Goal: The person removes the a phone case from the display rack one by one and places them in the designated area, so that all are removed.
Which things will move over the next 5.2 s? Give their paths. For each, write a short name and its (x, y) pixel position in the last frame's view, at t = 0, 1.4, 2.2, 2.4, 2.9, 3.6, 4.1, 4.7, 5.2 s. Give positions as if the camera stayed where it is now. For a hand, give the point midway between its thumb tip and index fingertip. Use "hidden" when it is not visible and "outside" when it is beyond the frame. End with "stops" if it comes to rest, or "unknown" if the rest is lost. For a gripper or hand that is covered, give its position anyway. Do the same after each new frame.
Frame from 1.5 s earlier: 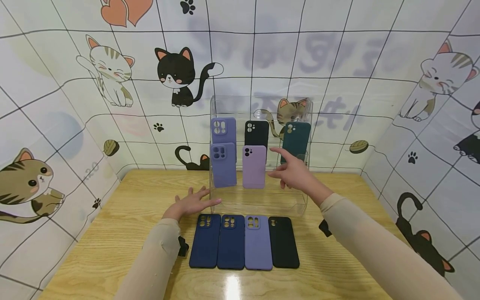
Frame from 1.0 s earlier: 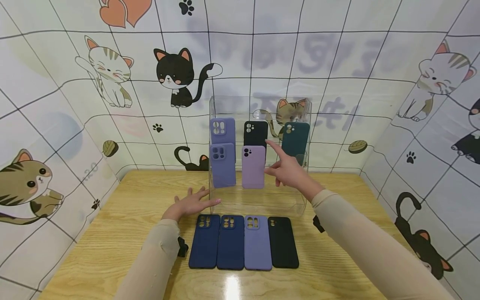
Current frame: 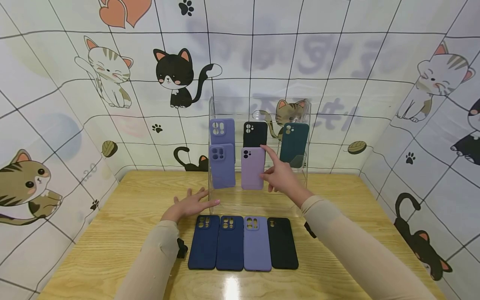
light pink phone case: (253, 168) (257, 162) (266, 183) (271, 190) (298, 202) (319, 224) (317, 240) (315, 242) (311, 243)
right hand: (263, 161) (269, 156) (281, 176) (288, 182) (315, 195) (334, 217) (331, 229) (330, 237) (325, 239)

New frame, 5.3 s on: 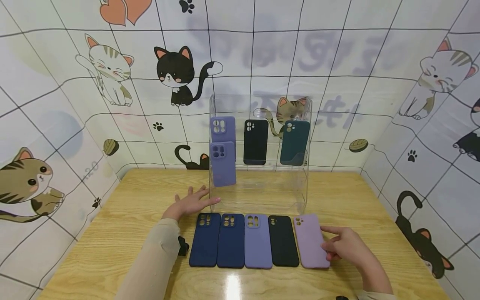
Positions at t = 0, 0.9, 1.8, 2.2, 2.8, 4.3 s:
right hand: (325, 237) (322, 237) (318, 203) (300, 183) (266, 154) (232, 153)

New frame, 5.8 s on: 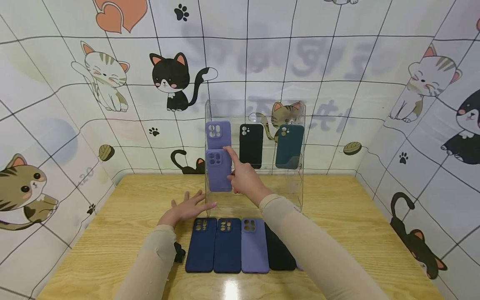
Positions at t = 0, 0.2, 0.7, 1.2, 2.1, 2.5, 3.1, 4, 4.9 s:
purple phone case with square camera grid: (219, 170) (219, 170) (230, 161) (254, 175) (315, 197) (336, 215) (336, 234) (331, 241) (330, 243)
right hand: (228, 162) (228, 162) (240, 152) (264, 164) (324, 184) (344, 202) (344, 220) (341, 228) (340, 225)

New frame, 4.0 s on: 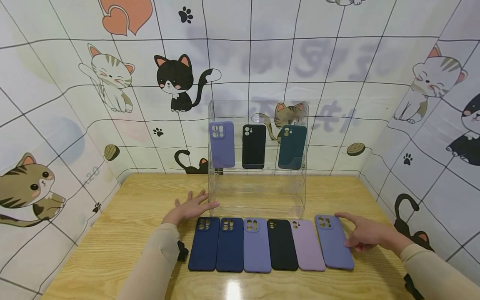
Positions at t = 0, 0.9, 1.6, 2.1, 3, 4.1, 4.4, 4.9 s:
dark teal phone case: (293, 147) (293, 147) (293, 147) (293, 147) (293, 147) (283, 148) stops
right hand: (344, 229) (343, 226) (333, 169) (320, 131) (305, 132) (295, 137) stops

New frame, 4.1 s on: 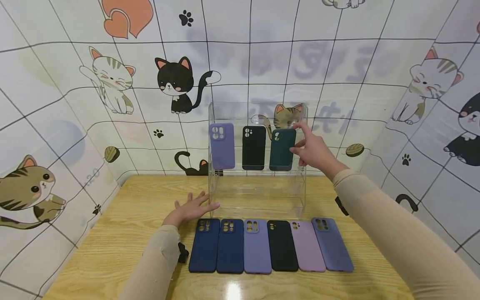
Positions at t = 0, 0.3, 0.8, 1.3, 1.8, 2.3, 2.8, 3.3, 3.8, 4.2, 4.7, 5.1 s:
dark teal phone case: (283, 149) (282, 149) (282, 149) (279, 148) (281, 143) (287, 141) (305, 145) (323, 162) (340, 176) (347, 191) (360, 226) (362, 242)
right hand: (294, 138) (293, 140) (294, 140) (290, 139) (293, 135) (302, 133) (322, 138) (342, 153) (358, 168) (362, 180) (366, 209) (366, 225)

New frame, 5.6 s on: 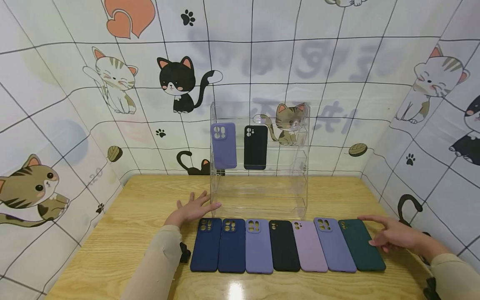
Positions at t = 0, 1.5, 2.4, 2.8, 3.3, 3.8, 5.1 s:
purple phone case with large camera cutouts: (224, 146) (224, 146) (224, 146) (224, 146) (224, 146) (224, 146) (216, 138)
right hand: (367, 230) (314, 198) (299, 199) stops

